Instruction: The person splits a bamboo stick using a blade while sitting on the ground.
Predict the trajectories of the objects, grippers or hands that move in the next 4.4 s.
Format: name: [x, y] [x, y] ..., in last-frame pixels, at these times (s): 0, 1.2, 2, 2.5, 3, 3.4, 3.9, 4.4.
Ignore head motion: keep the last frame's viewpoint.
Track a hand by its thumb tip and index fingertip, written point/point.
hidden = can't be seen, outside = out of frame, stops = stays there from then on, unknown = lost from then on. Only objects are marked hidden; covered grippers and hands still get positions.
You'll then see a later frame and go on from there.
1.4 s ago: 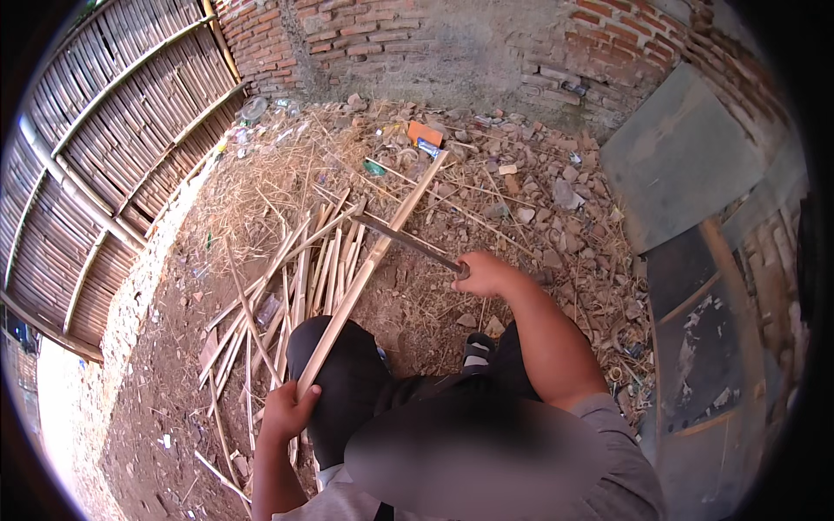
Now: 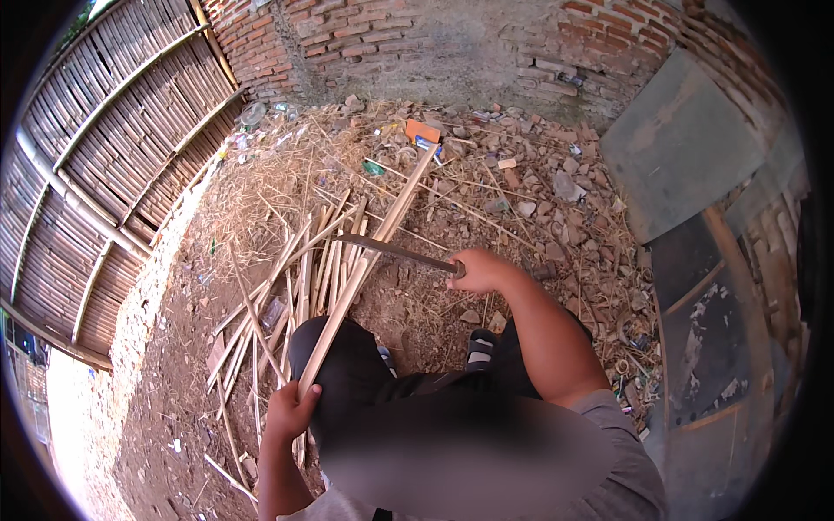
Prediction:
dark metal machete: [405, 254] [403, 254] [389, 283] [403, 257] [416, 238] [389, 283] [399, 260] [425, 228]
right hand: [450, 289]/[456, 275] [442, 294]/[447, 280] [441, 305]/[442, 287] [445, 290]/[448, 271] [453, 281]/[459, 265] [437, 306]/[437, 286] [439, 292]/[443, 272] [452, 274]/[462, 257]

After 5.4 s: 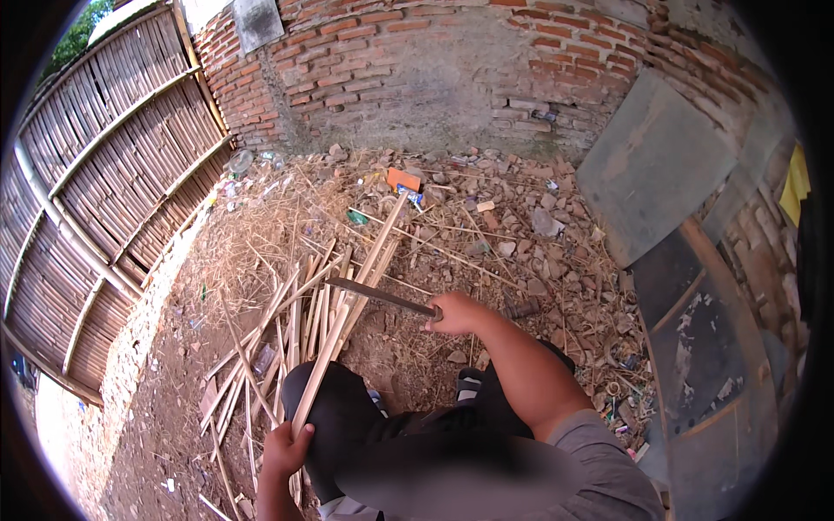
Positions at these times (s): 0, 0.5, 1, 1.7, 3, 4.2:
dark metal machete: [391, 298] [389, 299] [386, 301] [395, 297] [389, 299] [377, 313]

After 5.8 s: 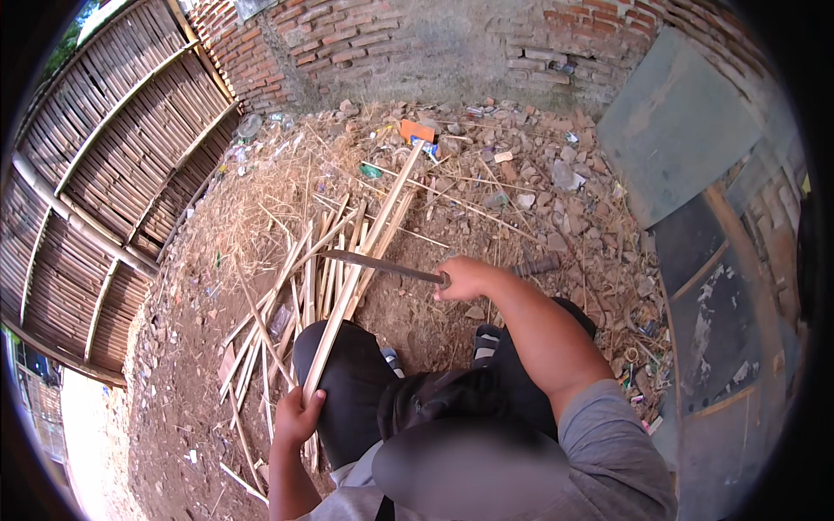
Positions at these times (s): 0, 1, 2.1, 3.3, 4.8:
dark metal machete: [391, 267] [381, 291] [388, 287] [413, 238] [400, 258]
right hand: [437, 301]/[439, 283] [433, 306]/[434, 290] [441, 311]/[440, 292] [450, 280]/[459, 269] [444, 295]/[447, 282]

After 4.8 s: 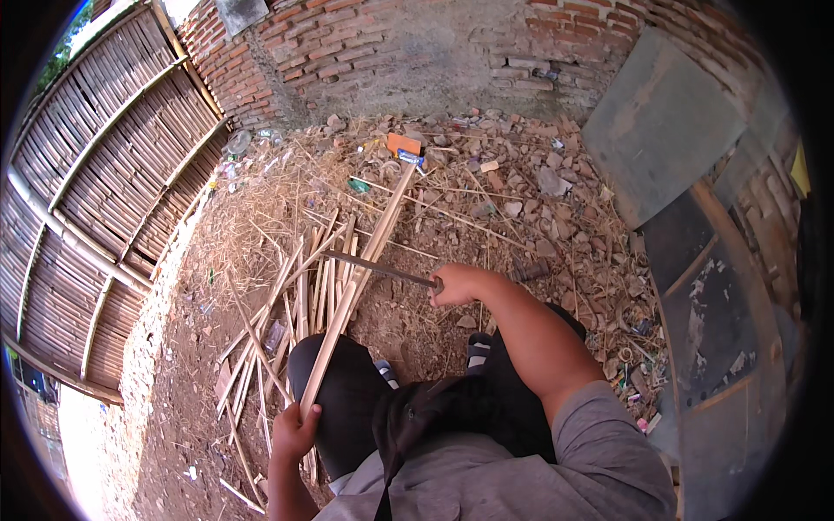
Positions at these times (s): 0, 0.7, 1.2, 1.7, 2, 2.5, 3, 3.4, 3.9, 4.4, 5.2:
dark metal machete: [390, 271] [388, 271] [391, 266] [376, 294] [399, 255] [383, 277] [376, 302] [398, 254] [388, 279] [392, 262] [389, 269]
right hand: [434, 305]/[436, 292] [432, 308]/[434, 293] [441, 296]/[440, 280] [432, 313]/[425, 299] [445, 293]/[439, 277] [438, 305]/[433, 289] [428, 321]/[425, 304] [439, 293]/[441, 273] [435, 304]/[435, 286] [433, 298]/[436, 287] [434, 305]/[435, 293]

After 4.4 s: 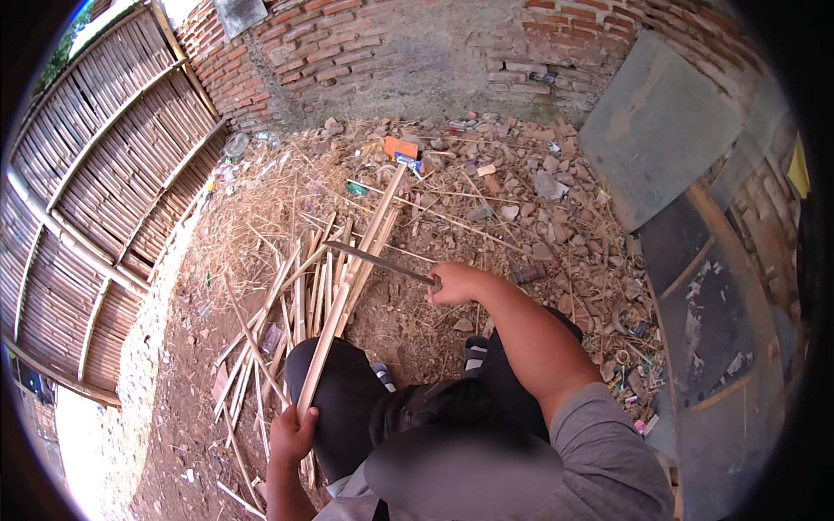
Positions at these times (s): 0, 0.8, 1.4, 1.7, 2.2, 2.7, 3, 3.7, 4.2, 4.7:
dark metal machete: [388, 266] [386, 273] [386, 272] [386, 273] [386, 272] [394, 256] [363, 329] [366, 319] [395, 254] [393, 264]
right hand: [430, 301]/[433, 290] [430, 309]/[432, 297] [431, 309]/[431, 297] [430, 308]/[432, 297] [432, 308]/[432, 294] [436, 294]/[442, 276] [412, 336]/[413, 320] [418, 337]/[419, 320] [432, 291]/[439, 282] [432, 296]/[439, 287]

